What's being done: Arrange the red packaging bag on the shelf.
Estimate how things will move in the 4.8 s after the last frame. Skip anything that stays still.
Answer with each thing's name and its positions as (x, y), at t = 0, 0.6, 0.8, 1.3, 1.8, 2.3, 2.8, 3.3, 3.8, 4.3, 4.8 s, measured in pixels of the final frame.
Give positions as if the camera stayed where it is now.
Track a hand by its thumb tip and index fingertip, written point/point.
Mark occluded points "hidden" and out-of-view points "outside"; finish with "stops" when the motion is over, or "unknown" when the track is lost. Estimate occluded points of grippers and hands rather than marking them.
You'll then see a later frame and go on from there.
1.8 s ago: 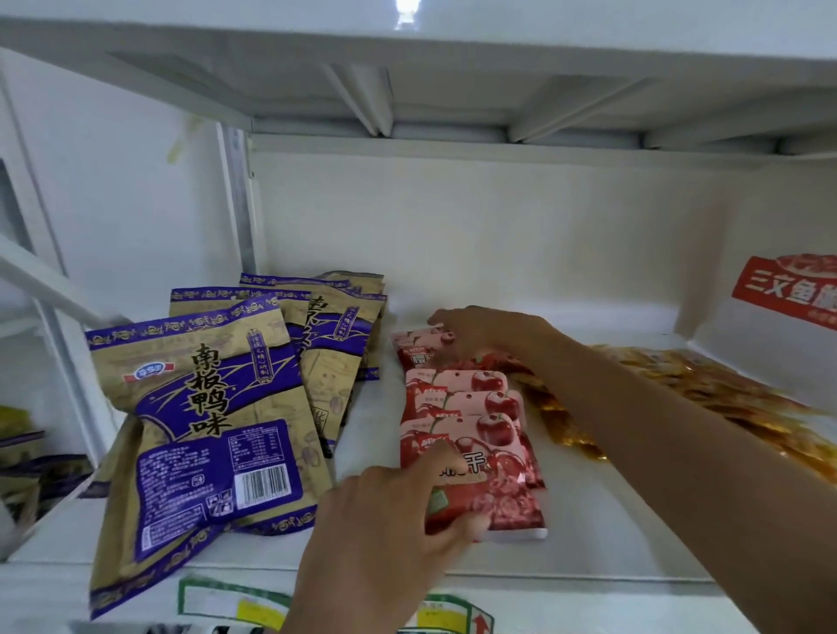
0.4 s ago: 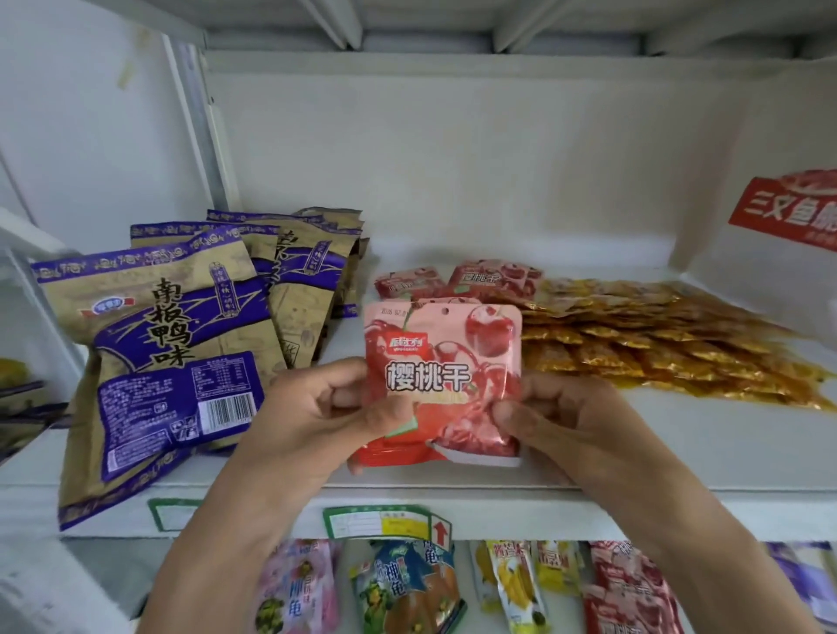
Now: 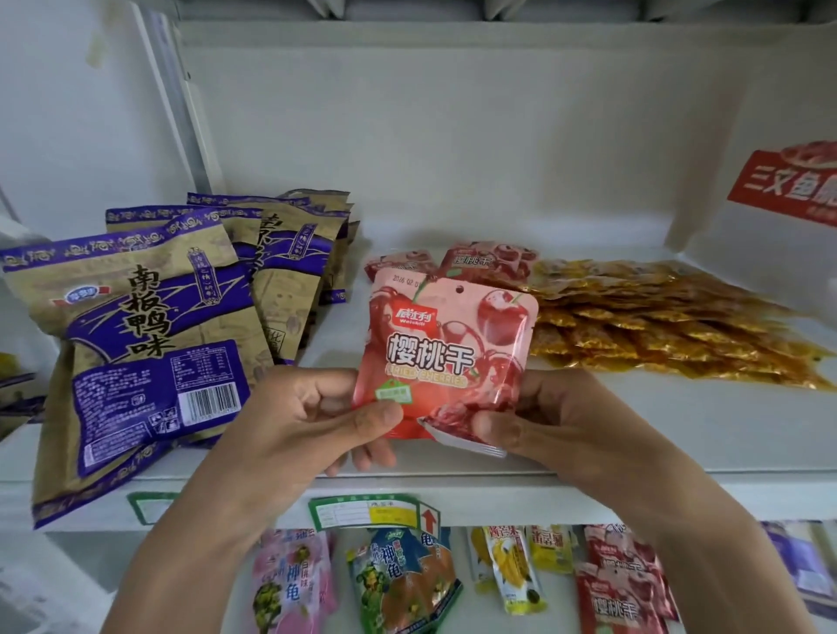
red dried cherry pouch: (445, 359) (443, 356) (441, 355) (468, 342) (405, 378) (452, 386) (457, 389) (503, 384) (435, 393) (437, 421) (406, 391)
left hand: (391, 415)/(404, 414) (388, 391)/(403, 363) (391, 393)/(396, 371) (397, 370)/(359, 341) (393, 373)/(412, 372) (404, 414)/(412, 370) (413, 407)/(416, 383) (430, 328)/(498, 361) (419, 385)/(389, 362) (442, 407)/(433, 383) (452, 413)/(417, 344)
right hand: (472, 426)/(445, 403) (480, 400)/(488, 436) (490, 393)/(487, 434) (521, 373)/(495, 375) (472, 403)/(463, 424) (517, 387)/(507, 410) (523, 379)/(501, 388) (530, 365)/(503, 425) (474, 418)/(520, 423) (440, 264)/(454, 279) (402, 274)/(407, 236)

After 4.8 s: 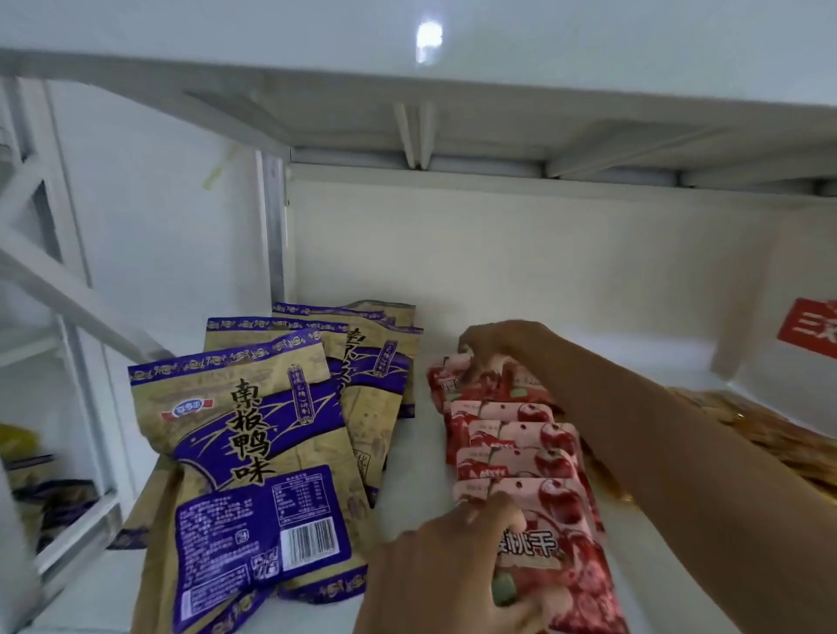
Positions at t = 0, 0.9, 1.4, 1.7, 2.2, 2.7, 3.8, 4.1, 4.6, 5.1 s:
red dried cherry pouch: (536, 552) (516, 438) stops
red dried cherry pouch: (464, 380) (602, 512) (575, 520) (584, 505) (597, 506) (603, 509) (608, 506) (606, 510) (601, 504) (615, 525)
left hand: (586, 582)/(530, 490) (570, 523)/(572, 508) (590, 572)/(563, 548) (586, 572)/(573, 537) (576, 568)/(577, 550) (614, 592)/(570, 548) (623, 584)/(585, 527) (612, 582)/(577, 543) (582, 571)/(571, 529) (588, 541)/(542, 476)
right hand: (460, 385)/(460, 345) (596, 494)/(599, 413) (629, 559)/(610, 566) (631, 554)/(610, 564) (637, 573)/(621, 582) (632, 560)/(622, 576) (657, 542)/(631, 548) (669, 540)/(651, 573) (667, 532)/(641, 532) (634, 493)/(627, 500)

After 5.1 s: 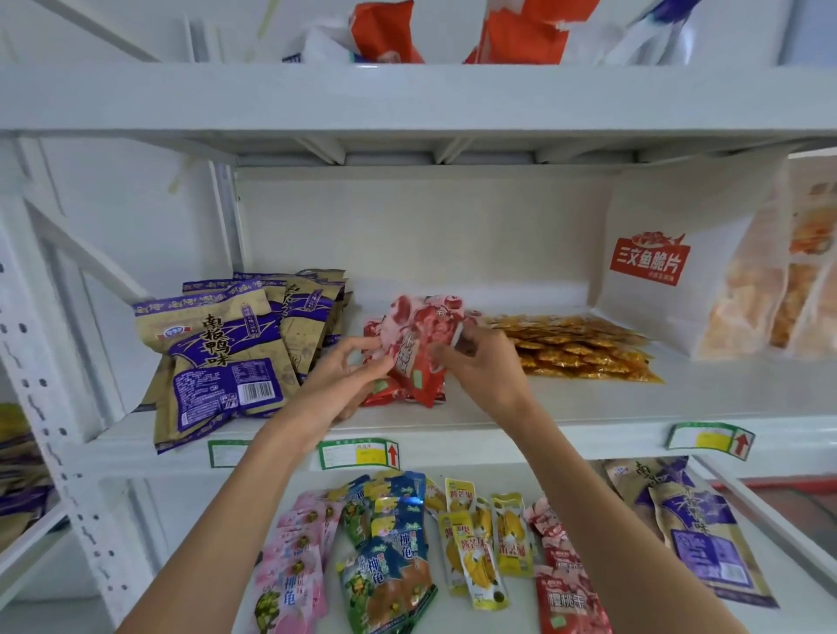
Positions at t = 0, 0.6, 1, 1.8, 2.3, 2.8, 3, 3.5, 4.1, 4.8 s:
red dried cherry pouch: hidden hidden hidden hidden (403, 344) (403, 344) (403, 344) (390, 323) hidden hidden
red dried cherry pouch: (416, 353) (392, 364) (407, 355) (392, 379) (404, 369) (409, 372) (404, 365) (396, 346) hidden hidden
red dried cherry pouch: (445, 307) (445, 307) (445, 307) (445, 307) (445, 307) (435, 313) (449, 268) (443, 277) (405, 352) (405, 339)
left hand: (389, 352)/(386, 339) (384, 357)/(387, 353) (386, 373)/(392, 356) (392, 368)/(391, 356) (407, 401)/(404, 378) (418, 442)/(420, 388) (420, 406)/(420, 372) (398, 348)/(409, 322) (388, 369)/(390, 363) (386, 369)/(390, 369)
right hand: (435, 341)/(436, 348) (420, 375)/(426, 371) (435, 366)/(437, 365) (411, 380)/(443, 373) (420, 371)/(448, 394) (440, 307)/(462, 309) (447, 258)/(453, 260) (444, 256)/(454, 259) (423, 368)/(423, 373) (425, 375)/(422, 375)

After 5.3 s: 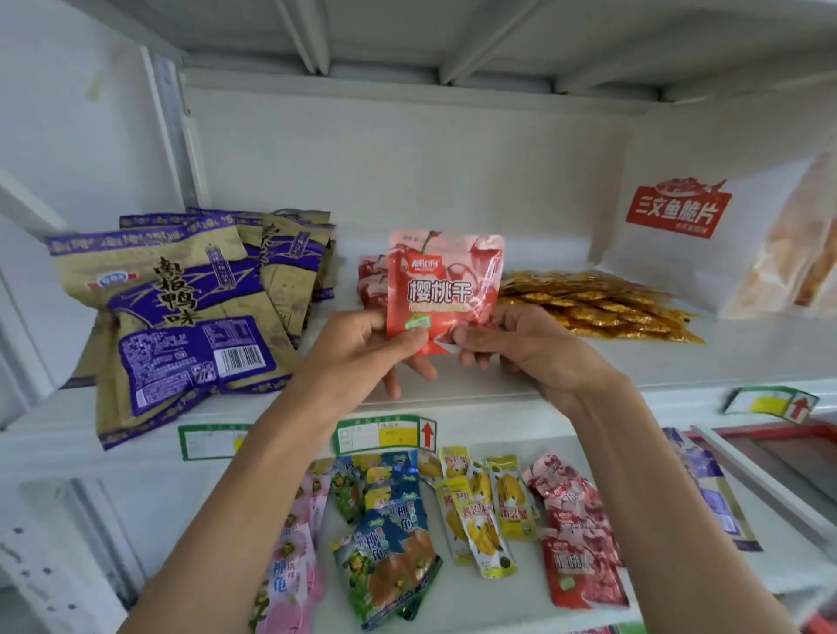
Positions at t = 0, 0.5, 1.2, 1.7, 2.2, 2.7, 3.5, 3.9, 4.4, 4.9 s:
red dried cherry pouch: (443, 292) (432, 292) (423, 295) (422, 290) (434, 302) (410, 294) (434, 296) (443, 282) (433, 294) (428, 307)
left hand: (425, 335)/(427, 334) (414, 323)/(420, 331) (411, 326)/(422, 335) (410, 319)/(418, 336) (398, 317)/(375, 324) (415, 295)/(426, 307) (415, 323)/(414, 317) (424, 320)/(386, 301) (413, 317)/(414, 317) (439, 349)/(402, 336)
right hand: (455, 340)/(457, 341) (454, 343)/(449, 350) (439, 336)/(445, 358) (451, 328)/(449, 366) (464, 328)/(479, 371) (389, 377)/(433, 370) (461, 337)/(448, 340) (476, 333)/(463, 347) (428, 353)/(408, 296) (475, 284)/(460, 293)

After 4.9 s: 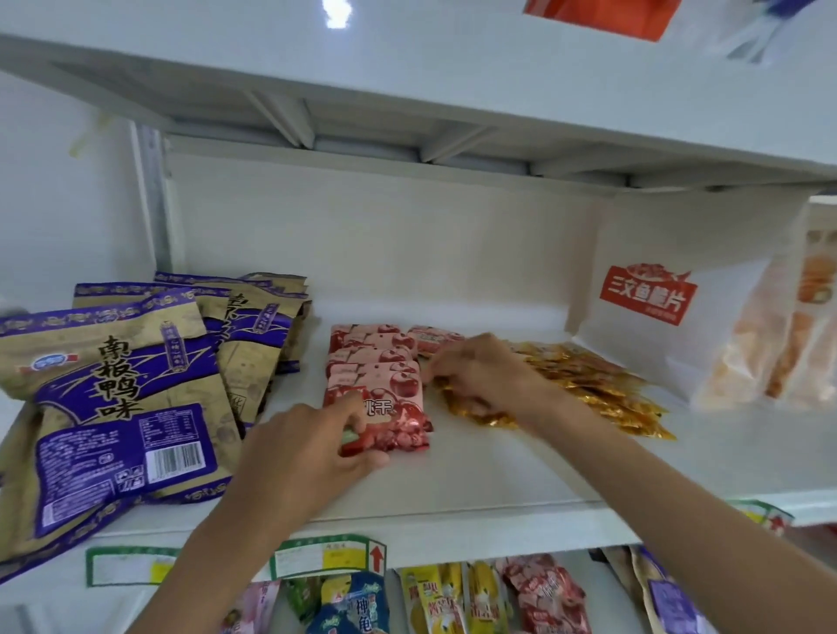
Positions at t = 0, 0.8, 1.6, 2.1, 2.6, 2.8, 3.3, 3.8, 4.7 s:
red dried cherry pouch: (379, 413) (375, 411) (359, 376) stops
red dried cherry pouch: (435, 341) (426, 295) (379, 442) (392, 418) (397, 420) (398, 425) (400, 422) (394, 423) (400, 379)
left hand: (396, 445)/(359, 427) (390, 439)/(348, 421) (375, 423)/(379, 425) (358, 413)/(369, 413) (344, 415)/(339, 446) (347, 415)/(346, 440) (347, 420)/(343, 430) (342, 405)/(335, 432) (384, 388)/(378, 378)
right hand: (439, 369)/(423, 380) (424, 302)/(442, 282) (388, 450)/(387, 381) (439, 437)/(447, 450) (428, 449)/(442, 480) (441, 444)/(473, 478) (440, 452)/(449, 475) (434, 450)/(433, 463) (400, 453)/(393, 405)

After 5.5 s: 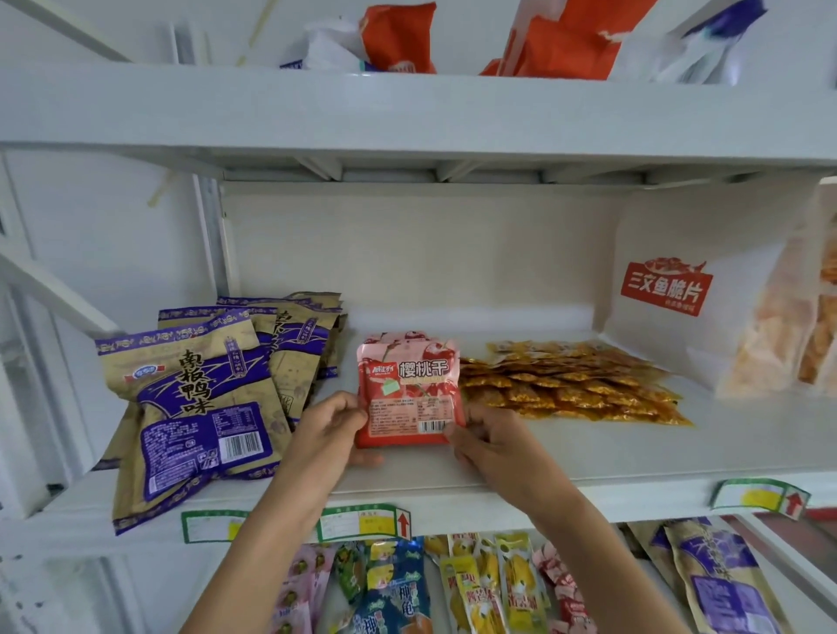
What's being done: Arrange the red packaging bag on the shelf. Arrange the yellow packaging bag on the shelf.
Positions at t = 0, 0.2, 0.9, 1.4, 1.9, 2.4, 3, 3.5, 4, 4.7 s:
red dried cherry pouch: (409, 393) (410, 393) (393, 390) (407, 406) (404, 407) (405, 423) (395, 422) stops
strip of yellow snack packets: (565, 370) (565, 370) (565, 370) (565, 370) (565, 370) (565, 370) (584, 369) (582, 343) (578, 338) (580, 320)
left hand: (361, 412)/(375, 422) (362, 403)/(375, 416) (378, 383)/(402, 396) (378, 400)/(392, 407) (391, 435)/(386, 388) (406, 455)/(410, 415) (528, 376)/(527, 350) (535, 322)/(510, 325) (532, 334)/(511, 328) (522, 305)/(508, 302)
right hand: (448, 425)/(450, 444) (449, 423)/(446, 441) (434, 412)/(422, 414) (428, 432)/(458, 423) (405, 434)/(450, 451) (524, 440)/(535, 455) (645, 373)/(632, 376) (650, 305)/(649, 319) (663, 298)/(661, 312) (675, 288)/(659, 307)

